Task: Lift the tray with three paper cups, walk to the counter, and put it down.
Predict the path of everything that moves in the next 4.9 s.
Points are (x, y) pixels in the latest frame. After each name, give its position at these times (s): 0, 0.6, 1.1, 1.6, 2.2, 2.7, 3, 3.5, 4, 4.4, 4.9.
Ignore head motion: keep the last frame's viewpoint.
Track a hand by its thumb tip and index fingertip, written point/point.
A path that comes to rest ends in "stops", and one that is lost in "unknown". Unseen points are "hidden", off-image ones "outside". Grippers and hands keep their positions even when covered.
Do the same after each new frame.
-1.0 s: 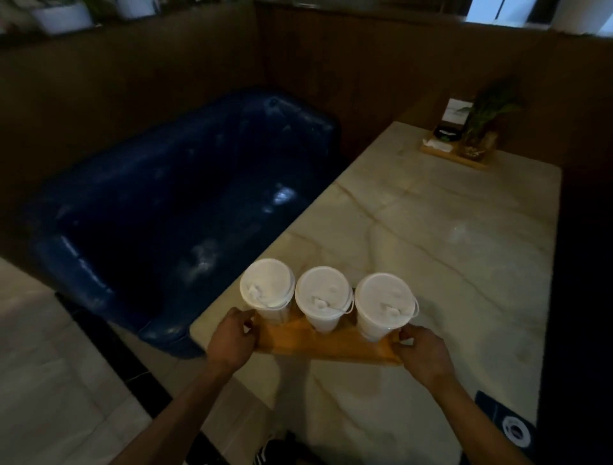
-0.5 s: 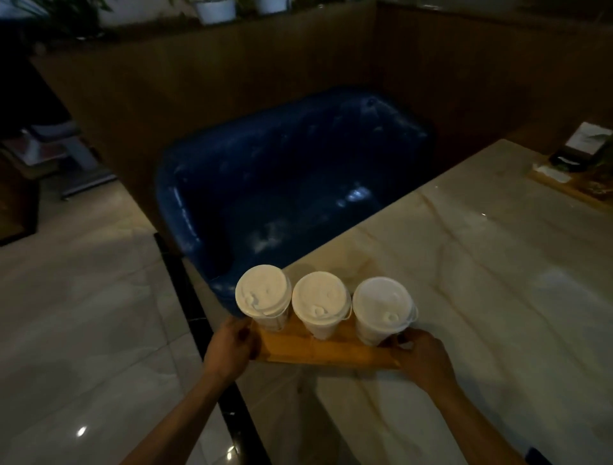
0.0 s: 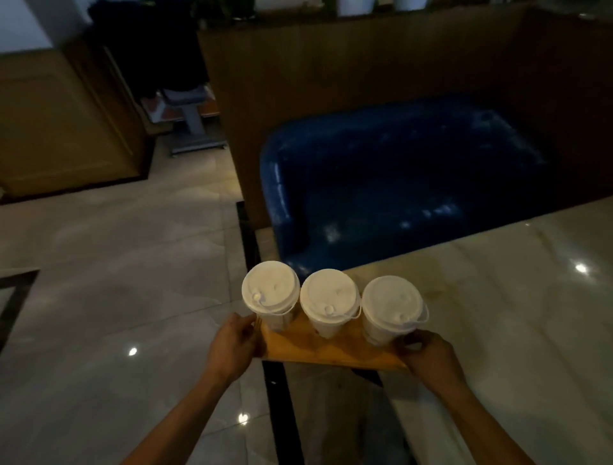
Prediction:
wooden tray: (331, 344) (171, 370) (31, 423) outside outside outside outside outside outside outside outside
white lidded paper cup: (273, 298) (89, 348) outside outside outside outside outside outside outside outside outside
white lidded paper cup: (329, 305) (160, 331) (9, 385) outside outside outside outside outside outside outside outside
white lidded paper cup: (390, 312) (221, 313) (81, 342) outside outside outside outside outside outside outside outside
left hand: (256, 331)/(261, 337) (80, 392)/(84, 391) outside outside outside outside outside outside outside outside outside
right hand: (395, 346)/(400, 344) (235, 349)/(236, 344) (119, 372)/(99, 376) outside outside outside outside outside outside outside outside

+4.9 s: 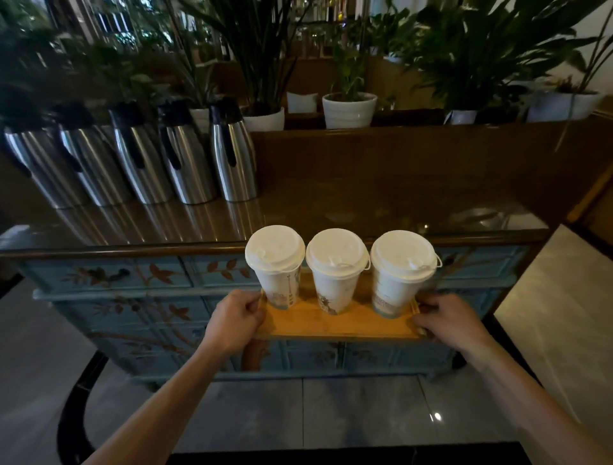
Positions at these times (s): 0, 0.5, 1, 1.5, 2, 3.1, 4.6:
wooden tray: (338, 314) (324, 240) (325, 219) (341, 202) (351, 197) (351, 195) (349, 189)
white lidded paper cup: (278, 268) (277, 202) (283, 187) (300, 177) (311, 173) (315, 171) (314, 166)
white lidded paper cup: (336, 271) (326, 206) (326, 190) (339, 177) (347, 173) (349, 172) (346, 167)
white lidded paper cup: (399, 273) (378, 208) (371, 191) (379, 175) (384, 171) (384, 171) (379, 165)
left hand: (260, 302)/(256, 312) (261, 233)/(258, 242) (270, 211)/(271, 215) (291, 198)/(298, 199) (304, 192)/(308, 194) (310, 189)/(313, 190) (312, 196)/(302, 187)
right hand: (410, 318)/(407, 312) (381, 244)/(381, 241) (376, 220)/(374, 212) (383, 199)/(384, 193) (389, 192)/(387, 186) (388, 192)/(389, 194) (383, 190)/(390, 183)

